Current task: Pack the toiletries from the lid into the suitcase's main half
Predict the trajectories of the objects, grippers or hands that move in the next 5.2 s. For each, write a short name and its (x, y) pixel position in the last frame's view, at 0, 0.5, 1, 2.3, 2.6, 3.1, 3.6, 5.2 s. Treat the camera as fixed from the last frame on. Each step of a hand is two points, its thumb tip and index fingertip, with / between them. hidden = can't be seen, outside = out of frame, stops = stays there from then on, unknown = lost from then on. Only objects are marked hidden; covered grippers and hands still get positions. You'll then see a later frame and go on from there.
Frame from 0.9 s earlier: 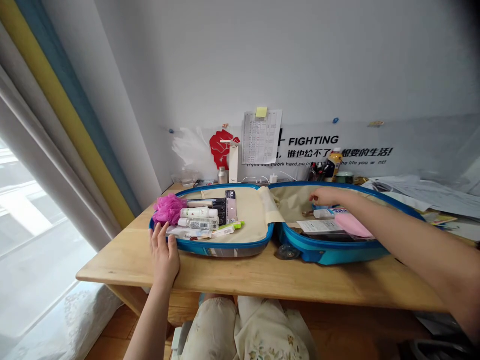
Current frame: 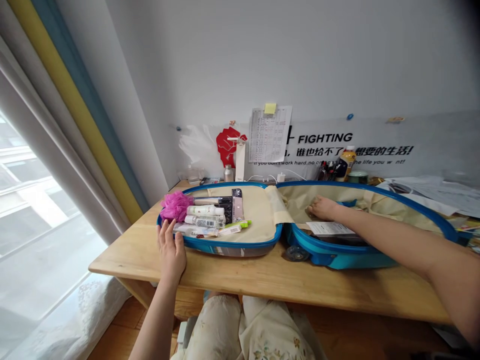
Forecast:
small blue bottle: (333, 207) (333, 207) (333, 207) (327, 207) (321, 197) (241, 202) (234, 211) (232, 210)
right hand: (307, 214)/(307, 211) (268, 194)/(268, 193) (235, 219)/(236, 216) (316, 203)/(317, 199) (320, 199)/(320, 192) (243, 197)/(239, 199) (233, 207)/(229, 206) unknown

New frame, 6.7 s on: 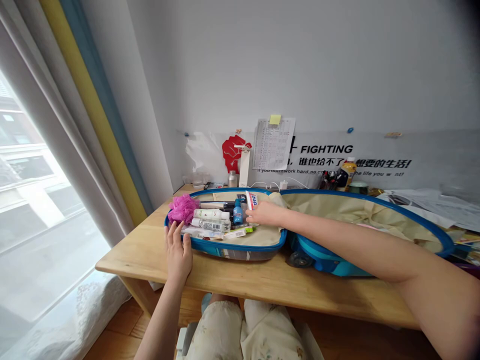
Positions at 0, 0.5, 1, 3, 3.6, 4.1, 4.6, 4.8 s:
toothpaste tube: (252, 202) (223, 205) (228, 181) (218, 207) stops
pink round sponge: (374, 234) (374, 234) (374, 234) (362, 235) (252, 205) (253, 210) stops
right hand: (255, 214)/(253, 220) (233, 209)/(231, 214) (236, 183)/(232, 173) (358, 207)/(359, 217) (258, 207)/(253, 207) (280, 198)/(269, 193) (353, 244)/(324, 235) (353, 243)/(325, 232)

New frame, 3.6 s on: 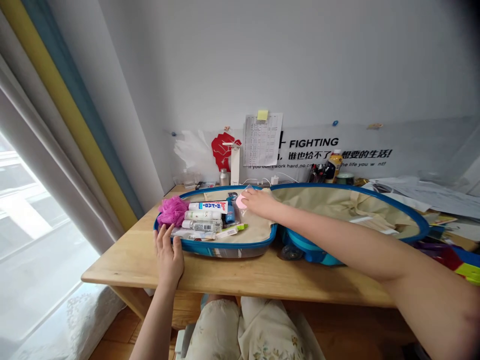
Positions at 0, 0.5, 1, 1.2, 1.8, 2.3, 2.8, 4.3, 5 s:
long white box: (320, 228) (320, 228) (317, 229) (317, 227) (242, 177) (198, 194) (206, 194) stops
black cylindrical bottle: hidden hidden hidden hidden (319, 233) (319, 233) hidden (224, 233) (224, 233)
pack of cotton swabs: (377, 224) (377, 224) (377, 224) (377, 224) (377, 224) (377, 224) (377, 224) (377, 224) (363, 219)
right hand: (248, 204)/(244, 204) (269, 193)/(258, 189) (340, 233)/(313, 226) (340, 232)/(314, 223) (253, 183)/(245, 170) (202, 197)/(202, 192) (234, 189)/(228, 185) (231, 234)/(227, 224) (332, 214)/(339, 200)

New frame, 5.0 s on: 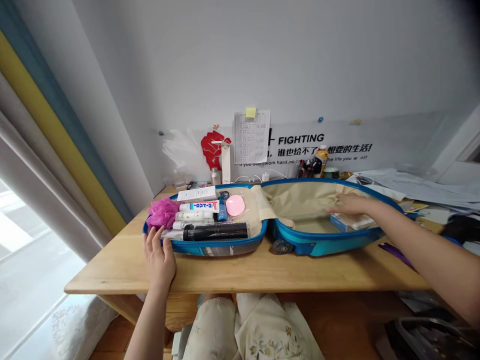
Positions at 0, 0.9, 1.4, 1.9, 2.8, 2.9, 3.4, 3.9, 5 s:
pack of cotton swabs: (347, 210) (254, 197) (237, 207) stops
white and blue square box: (349, 222) (349, 222) (349, 222) (349, 222) (340, 217) (335, 208) (247, 195) (226, 212) (184, 211)
right hand: (319, 206)/(325, 193) (258, 210)/(252, 191) (240, 218)/(235, 207) (301, 194)/(300, 192) (339, 213)/(334, 206) (340, 211)/(330, 202) (255, 189)/(241, 191) (232, 211)/(219, 214) (335, 225)/(327, 222)

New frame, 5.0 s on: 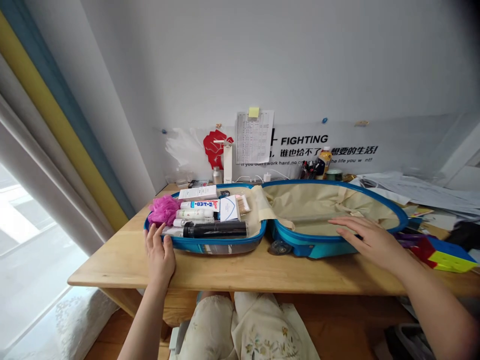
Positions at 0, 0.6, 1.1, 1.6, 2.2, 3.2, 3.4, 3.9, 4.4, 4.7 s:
blue suitcase: (278, 219) (278, 221) (265, 221) (237, 222) stops
black cylindrical bottle: (215, 229) (215, 229) (215, 229) (215, 229) (153, 228) (201, 191) (254, 201) (274, 237) (273, 237) (267, 234)
white and blue square box: (229, 209) (229, 209) (229, 209) (229, 209) (229, 209) (229, 209) (229, 209) (229, 209) (229, 209) (237, 197)
left hand: (166, 235)/(164, 223) (219, 241)/(225, 236) (203, 239)/(210, 238) (161, 237)/(167, 237) (149, 224)/(156, 218) (200, 203)/(196, 184) (250, 213)/(252, 192) (271, 247)/(276, 237) (279, 240)/(271, 228) (219, 184)/(215, 182)
right hand: (335, 227)/(327, 224) (333, 242)/(331, 240) (314, 243)/(314, 242) (265, 242)/(266, 243) (319, 238)/(312, 221) (328, 239)/(320, 225) stops

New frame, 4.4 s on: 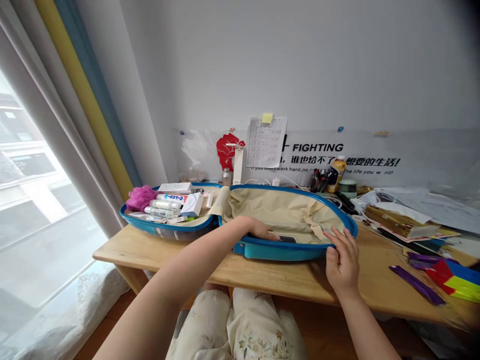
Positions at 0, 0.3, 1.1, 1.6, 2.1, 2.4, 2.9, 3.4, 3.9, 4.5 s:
black cylindrical bottle: (274, 239) (268, 235) (268, 235) (268, 235) (268, 235) (268, 235) (263, 235) (271, 238) stops
white and blue square box: (192, 204) (211, 197) (254, 180) (320, 218) (317, 236) (310, 235) stops
left hand: (280, 243)/(274, 232) (228, 185)/(224, 182) (253, 191)/(245, 173) (320, 232)/(311, 212) (311, 248)/(309, 234) (309, 226)/(302, 220) (270, 233)/(264, 236) (273, 245)/(273, 238) (274, 229)/(269, 232) (185, 191)/(191, 181)

